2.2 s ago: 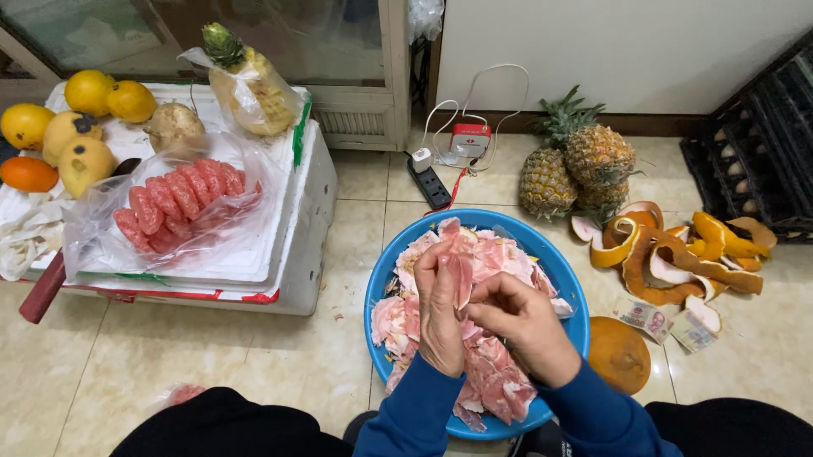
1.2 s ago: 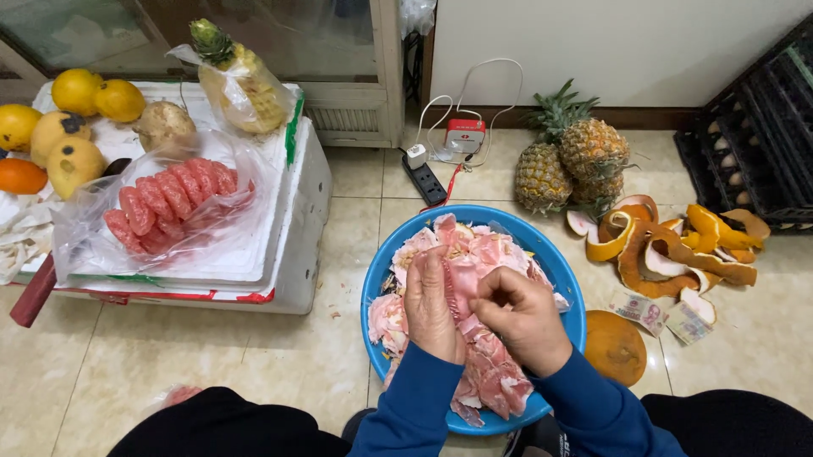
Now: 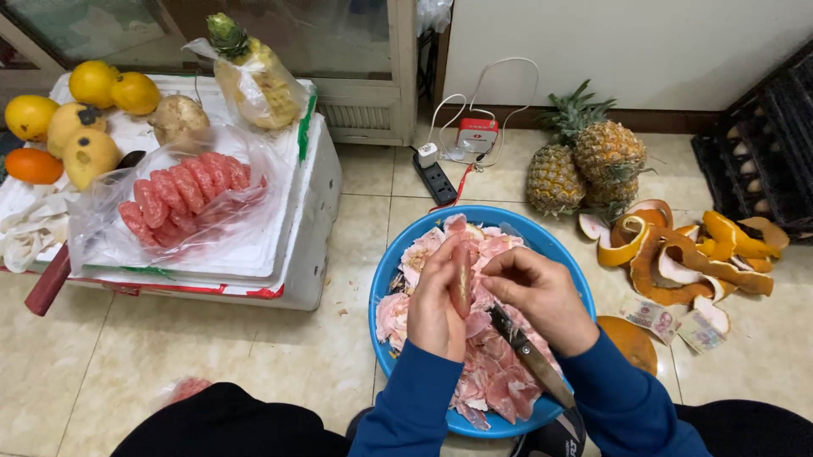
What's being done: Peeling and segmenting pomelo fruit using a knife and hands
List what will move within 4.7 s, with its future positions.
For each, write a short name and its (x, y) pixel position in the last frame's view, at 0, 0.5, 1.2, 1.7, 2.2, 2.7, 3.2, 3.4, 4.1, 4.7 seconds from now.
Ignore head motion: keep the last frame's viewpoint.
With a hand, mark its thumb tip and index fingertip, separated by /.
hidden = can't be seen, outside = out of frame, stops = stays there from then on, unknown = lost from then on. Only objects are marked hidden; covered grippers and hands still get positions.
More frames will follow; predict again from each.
pink pomelo segment: (462, 279) (473, 280) (481, 291) (480, 293) (479, 294) (483, 295) (473, 292) (477, 289) stops
left hand: (451, 262)/(454, 228) (475, 273)/(460, 251) (480, 278)/(471, 256) (476, 271)/(474, 253) (471, 277)/(476, 254) (474, 278)/(477, 257) (464, 268)/(465, 253) (467, 270)/(462, 251) (474, 278)/(469, 251) (477, 278)/(475, 253)
right hand: (482, 288)/(485, 275) (487, 283)/(490, 272) (502, 286)/(502, 278) (507, 292)/(505, 278) (503, 295)/(503, 280) (503, 296)/(508, 286) (494, 299)/(501, 282) (489, 297)/(496, 275) (494, 306)/(494, 304) (498, 308)/(497, 303)

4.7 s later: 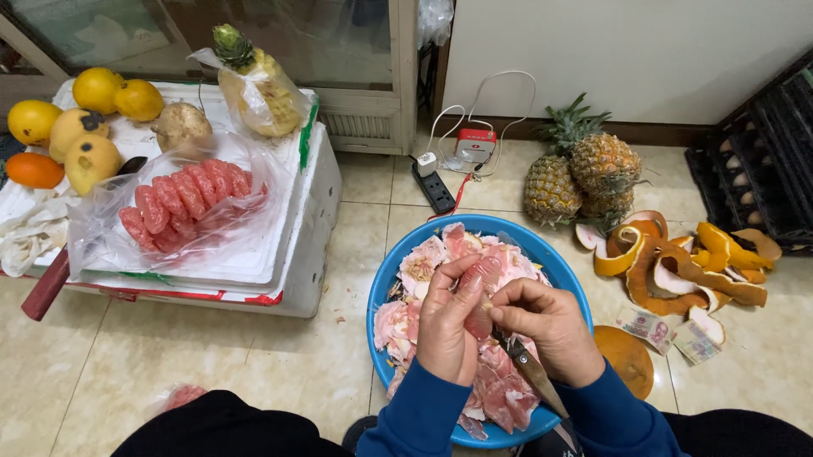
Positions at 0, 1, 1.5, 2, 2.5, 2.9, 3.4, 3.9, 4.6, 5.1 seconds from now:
pink pomelo segment: (480, 296) (484, 305) (481, 308) stops
left hand: (475, 286)/(473, 261) (477, 292)/(477, 268) (474, 288)/(478, 267) (470, 290)/(477, 268) (476, 291)/(484, 273) stops

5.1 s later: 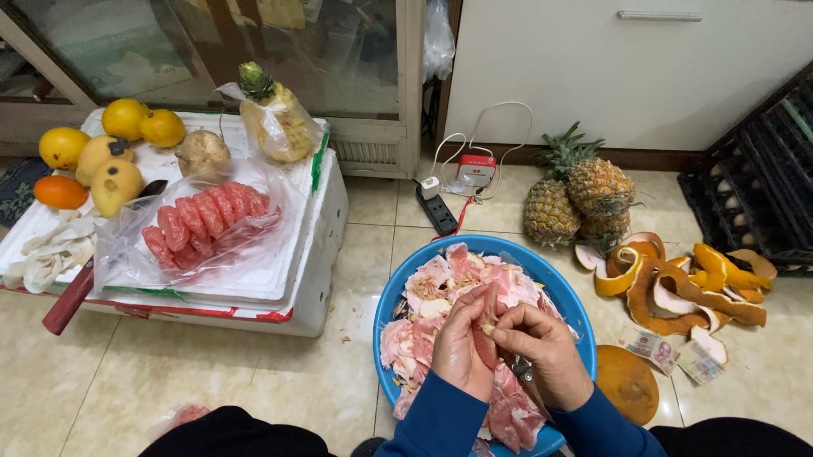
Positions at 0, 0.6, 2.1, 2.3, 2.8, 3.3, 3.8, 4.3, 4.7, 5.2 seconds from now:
pink pomelo segment: (485, 328) (482, 329) (494, 324) (489, 322) (486, 320) (483, 319) (436, 304) (477, 315) stops
left hand: (477, 304)/(487, 287) (475, 306)/(482, 288) (487, 305)/(489, 287) (480, 299)/(483, 283) (478, 294)/(477, 280) (471, 298)/(470, 283) (419, 284)/(421, 266) (467, 300)/(464, 283) (456, 290)/(460, 273) (462, 289)/(464, 271)
right hand: (499, 335)/(501, 334) (497, 337)/(499, 337) (534, 338)/(531, 323) (517, 349)/(515, 333) (502, 324)/(509, 317) (498, 322)/(503, 314) (462, 368)/(461, 361) (485, 327)/(493, 322) (495, 331)/(499, 327) (484, 340)/(484, 329)

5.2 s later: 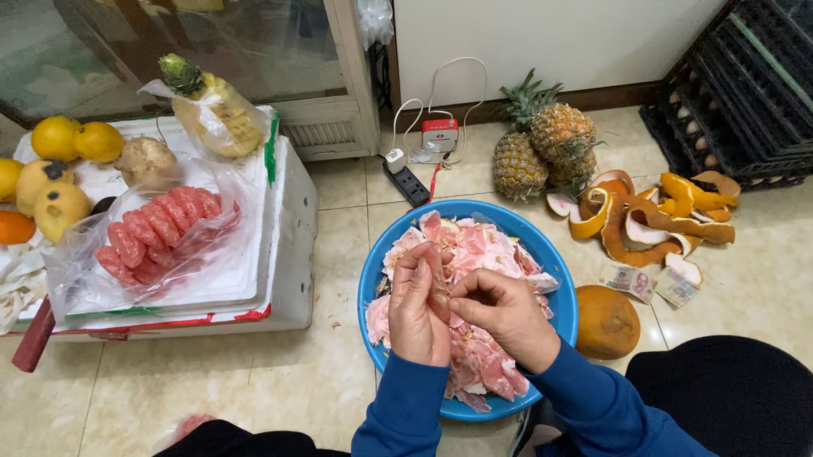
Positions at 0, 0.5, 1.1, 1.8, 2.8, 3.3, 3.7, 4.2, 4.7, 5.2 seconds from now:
pink pomelo segment: (437, 287) (440, 288) (441, 286) (442, 288) (416, 284) (409, 285) stops
knife with brown wooden handle: hidden hidden hidden hidden (512, 315) (500, 326) (476, 336) (455, 320) (469, 334) (474, 343)
left hand: (420, 262)/(422, 243) (425, 264)/(429, 247) (424, 266)/(425, 248) (418, 265)/(427, 247) (397, 258)/(403, 232) (377, 258)/(401, 245) (374, 257)/(396, 245) (381, 259)/(398, 244) (378, 260)/(395, 243) (374, 265)/(394, 244)
right hand: (451, 308)/(451, 297) (455, 306)/(457, 300) (459, 310)/(459, 305) (467, 306)/(459, 302) (517, 334)/(513, 286) (490, 319)/(473, 279) (474, 360)/(465, 306) (454, 347)/(444, 288) (470, 360)/(456, 300) (472, 370)/(463, 308)

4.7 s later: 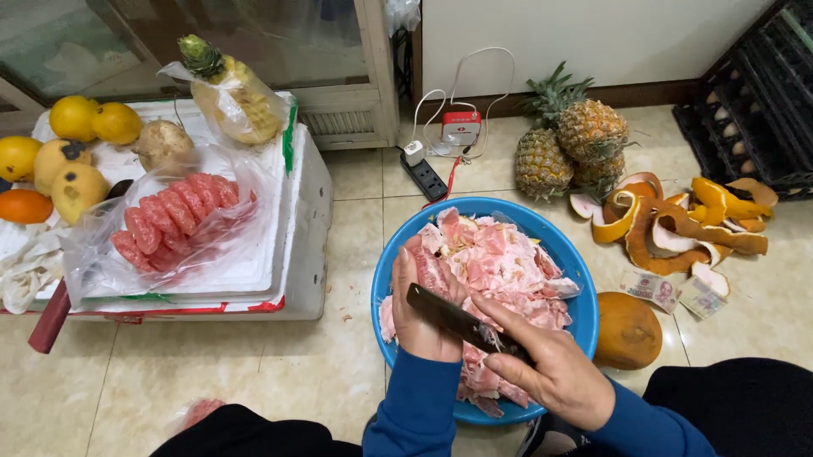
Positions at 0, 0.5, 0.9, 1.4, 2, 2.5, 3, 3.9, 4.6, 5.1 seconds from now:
pink pomelo segment: (429, 275) (431, 279) (434, 274) (438, 275) (461, 297) (441, 277) (444, 276) (463, 293) (457, 284) (469, 300)
knife with brown wooden handle: (486, 336) (491, 347) (472, 324) (472, 321) (580, 246) (512, 345) (509, 346) (523, 328) (513, 341) (513, 331)
left hand: (399, 257)/(417, 240) (396, 262)/(416, 241) (405, 261)/(422, 244) (423, 264)/(439, 250) (442, 262)/(453, 244) (409, 260)/(428, 238) (412, 264)/(427, 240) (441, 262)/(450, 236) (434, 263)/(443, 241) (451, 269)/(455, 242)
right hand: (491, 366)/(478, 303) (492, 376)/(486, 311) (474, 358)/(470, 288) (479, 357)/(471, 297) (591, 263)/(570, 222) (511, 372)/(503, 302) (510, 373)/(498, 308) (531, 360)/(508, 296) (513, 372)/(502, 300) (511, 361)/(500, 290)

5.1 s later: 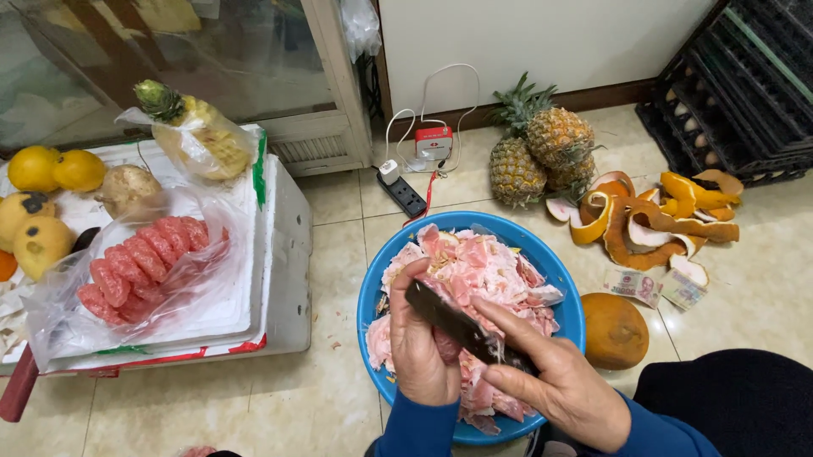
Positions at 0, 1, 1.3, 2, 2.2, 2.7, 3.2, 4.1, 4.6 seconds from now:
pink pomelo segment: (442, 320) (443, 316) (458, 324) (458, 319) (435, 312) (424, 306) (425, 300) (447, 280) (185, 248)
knife with brown wooden handle: (488, 347) (511, 318) (489, 319) (477, 297) (515, 289) (509, 297) (500, 332) (488, 330) (488, 330)
left hand: (421, 291)/(424, 262) (425, 284)/(434, 262) (447, 293)/(445, 257) (439, 288)/(441, 268) (411, 281)/(414, 271) (401, 279)/(408, 264) (406, 275)/(401, 260) (393, 290)/(394, 275) (367, 324)/(370, 312)
right hand: (488, 378)/(472, 306) (520, 345)/(497, 271) (498, 350)/(468, 285) (478, 332)/(471, 275) (516, 298)/(504, 279) (506, 310)/(499, 274) (500, 309)/(505, 308) (464, 287)/(450, 251) (195, 235)/(179, 227)

